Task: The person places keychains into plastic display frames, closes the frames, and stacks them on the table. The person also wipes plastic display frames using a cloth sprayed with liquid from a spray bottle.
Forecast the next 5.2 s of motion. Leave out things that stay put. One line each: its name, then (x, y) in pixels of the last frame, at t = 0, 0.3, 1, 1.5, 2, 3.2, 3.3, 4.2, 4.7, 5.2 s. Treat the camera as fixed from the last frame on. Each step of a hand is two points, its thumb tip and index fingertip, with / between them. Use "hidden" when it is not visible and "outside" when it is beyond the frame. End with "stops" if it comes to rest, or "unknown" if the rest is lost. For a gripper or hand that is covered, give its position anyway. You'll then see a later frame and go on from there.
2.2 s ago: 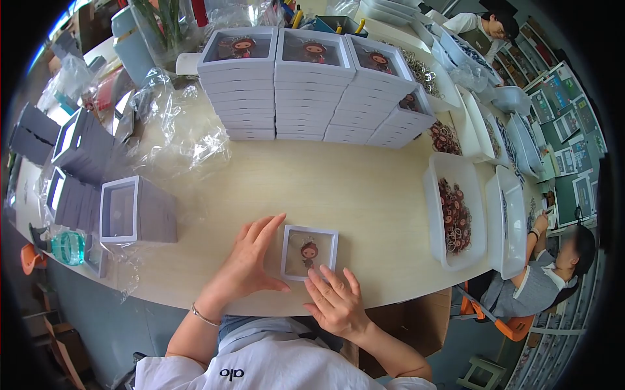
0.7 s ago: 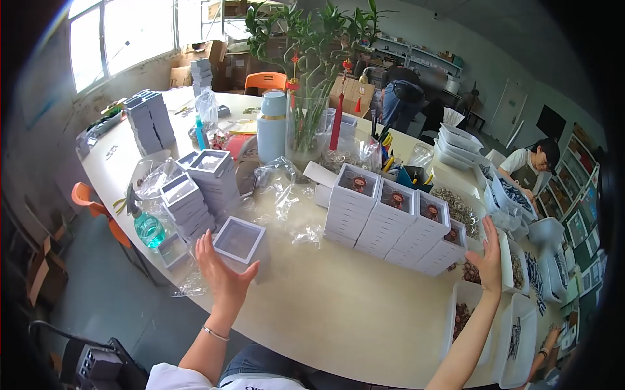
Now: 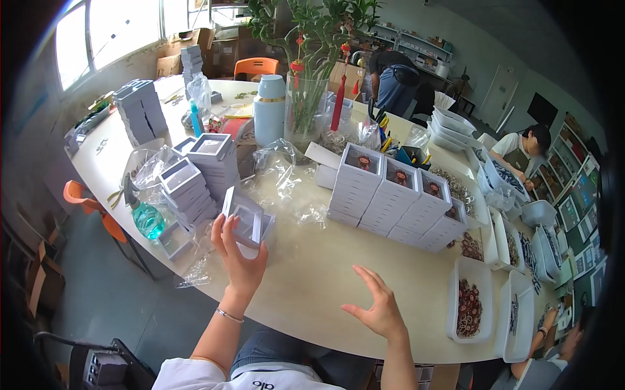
white plastic display frame: (243, 217) (276, 238) (347, 339) (358, 345) (361, 348) (364, 299) stops
red cartoon figure keychain: hidden hidden hidden hidden hidden hidden hidden (481, 295) (383, 321) (374, 322)
left hand: (262, 244)/(229, 218) (278, 266)/(265, 262) (344, 357)/(358, 297) (357, 363)/(368, 307) (354, 356)/(364, 310) (343, 322)/(348, 272) (343, 322)/(349, 273) (345, 332)/(355, 312) (377, 318)/(389, 313) (347, 309)/(351, 314)
right hand: (341, 308)/(357, 266) (302, 256)/(314, 228) (343, 358)/(360, 308) (358, 364)/(369, 310) (376, 359)/(374, 305) (464, 296)/(464, 285) (462, 299)/(463, 288) (480, 294)/(481, 290) (393, 319)/(394, 305) (391, 327)/(391, 322)

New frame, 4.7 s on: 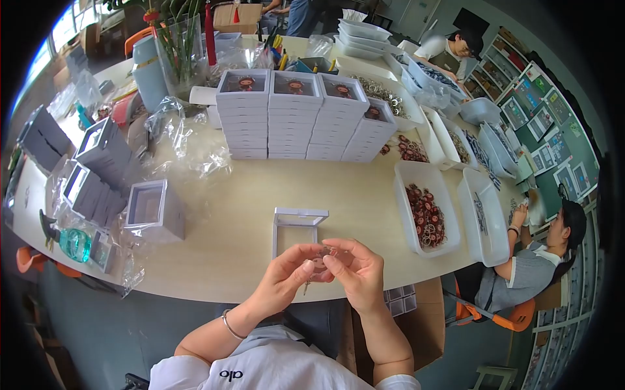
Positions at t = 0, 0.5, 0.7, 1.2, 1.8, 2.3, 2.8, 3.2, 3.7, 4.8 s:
white plastic display frame: (297, 232) (297, 232) (297, 232) (297, 232) (297, 232) (297, 232) (297, 232) (297, 232) (297, 232) (295, 245)
red cartoon figure keychain: (318, 263) (312, 266) (312, 255) (305, 242) (302, 235) (295, 240) stops
left hand: (308, 263)/(324, 250) (275, 259)/(284, 262) (274, 245)/(278, 250) (279, 232)/(273, 230) (278, 233)/(269, 231) (275, 231)/(267, 228) (275, 231)/(267, 227) (270, 239)/(268, 227) (270, 246)/(268, 228) (264, 261)/(264, 242)
right hand: (327, 259)/(324, 241) (335, 266)/(332, 259) (335, 257)/(333, 252) (323, 249)/(325, 243) (312, 243)/(313, 233) (298, 256)/(297, 248) (299, 258)/(297, 248) (297, 255)/(308, 237) (320, 248)/(334, 238) (294, 284)/(296, 256)

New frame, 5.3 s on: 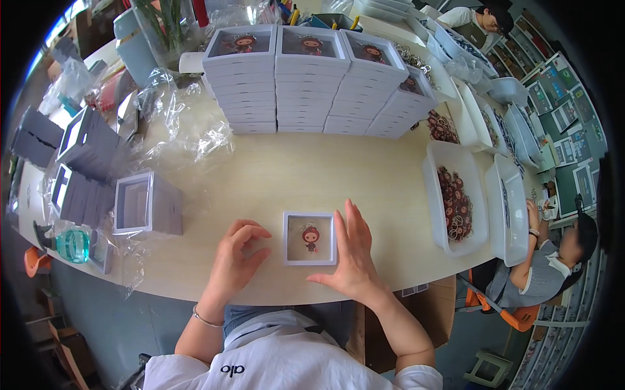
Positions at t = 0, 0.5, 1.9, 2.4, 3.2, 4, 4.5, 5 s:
white plastic display frame: (310, 238) (447, 111) (418, 76) stops
red cartoon figure keychain: (311, 237) (448, 113) (416, 76) stops
white plastic display frame: (134, 203) (134, 203) (115, 202) (207, 257) (299, 269) (303, 276) (328, 264) (316, 294)
clear plastic wrapper: (134, 266) (134, 266) (117, 223) (131, 265) stops
left hand: (267, 255)/(266, 239) (270, 251)/(269, 245) (96, 209)/(89, 204) (130, 268)/(133, 259) (313, 332)/(273, 232) (278, 252)/(321, 251) (328, 328)/(282, 229) (314, 331)/(300, 254)
right hand: (309, 278)/(335, 212) (439, 147)/(467, 84) (293, 215)/(292, 140) (256, 263)/(239, 222) (324, 264)/(284, 252) (313, 319)/(329, 222) (333, 313)/(361, 207) (330, 323)/(322, 267)

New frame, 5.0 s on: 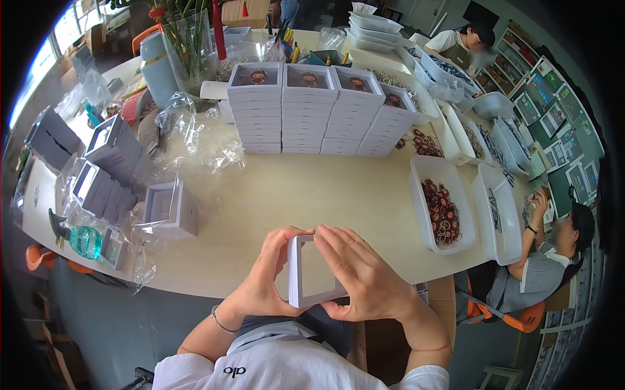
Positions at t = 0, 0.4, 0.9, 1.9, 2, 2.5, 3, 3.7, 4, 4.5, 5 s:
white plastic display frame: (314, 270) (313, 285) (329, 286) (327, 238) stops
red cartoon figure keychain: hidden hidden hidden hidden (436, 182) (382, 240) (346, 255) (338, 237) (336, 236) (331, 236) (324, 240)
left hand: (314, 306)/(301, 230) (315, 317)/(314, 249) (314, 302)/(320, 248) (309, 270)/(300, 220) (302, 267)/(294, 221) (342, 273)/(346, 245) (309, 262)/(315, 265) (310, 234)/(304, 230) stops
right hand: (327, 298)/(318, 235) (319, 313)/(318, 252) (359, 285)/(340, 239) (436, 185)/(436, 184) (438, 183)/(439, 181) (392, 236)/(386, 219) (365, 256)/(363, 250) (354, 244)/(357, 239) (352, 243)/(354, 237) (339, 251)/(339, 241) (332, 259)/(331, 250)

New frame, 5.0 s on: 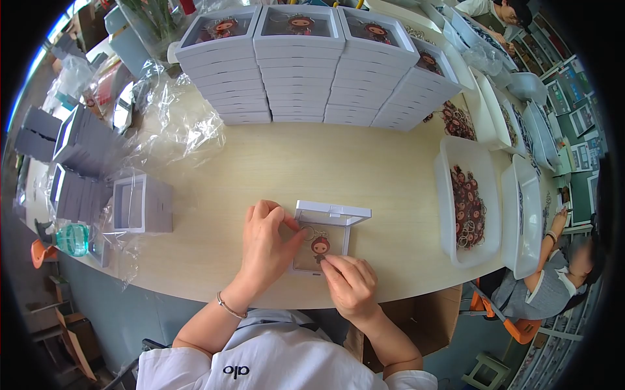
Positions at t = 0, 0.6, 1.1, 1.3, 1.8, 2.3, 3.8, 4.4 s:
white plastic display frame: (322, 242) (322, 243) (322, 243) (322, 242) (322, 243) (320, 243) (320, 252) (446, 50)
red cartoon figure keychain: (319, 246) (319, 247) (319, 245) (319, 245) (319, 245) (318, 244) (320, 249) (446, 52)
left hand: (300, 233)/(290, 228) (292, 269)/(284, 239) unknown
right hand: (327, 271)/(327, 261) (321, 272)/(338, 252) (314, 268)/(331, 249) (315, 267)/(332, 248) unknown

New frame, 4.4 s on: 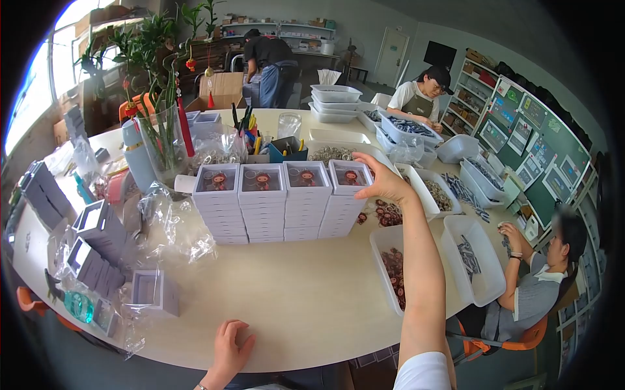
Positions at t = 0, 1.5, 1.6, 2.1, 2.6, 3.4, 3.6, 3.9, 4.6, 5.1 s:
white plastic display frame: (146, 289) (146, 289) (146, 289) (146, 289) (127, 272) (248, 346) (248, 338) (266, 332) (289, 332) (286, 342)
clear plastic wrapper: (137, 331) (132, 298) (135, 299) (131, 303) (125, 313) (140, 321) stops
left hand: (253, 338)/(244, 327) (127, 298)/(129, 303) (128, 304)/(130, 310) (135, 311)/(135, 316) (137, 318)/(124, 312) (263, 377)/(229, 310) (252, 364)/(252, 312) (237, 314)/(280, 318) (287, 367)/(260, 306) (287, 369)/(274, 313)
right hand: (357, 202)/(354, 156) (139, 257)/(145, 256) (146, 252)/(153, 251) (134, 273)/(138, 269) (128, 255)/(122, 240) (247, 325)/(242, 308) (280, 339)/(285, 305) (285, 352)/(295, 305) (293, 362)/(314, 298) (294, 365)/(287, 321)

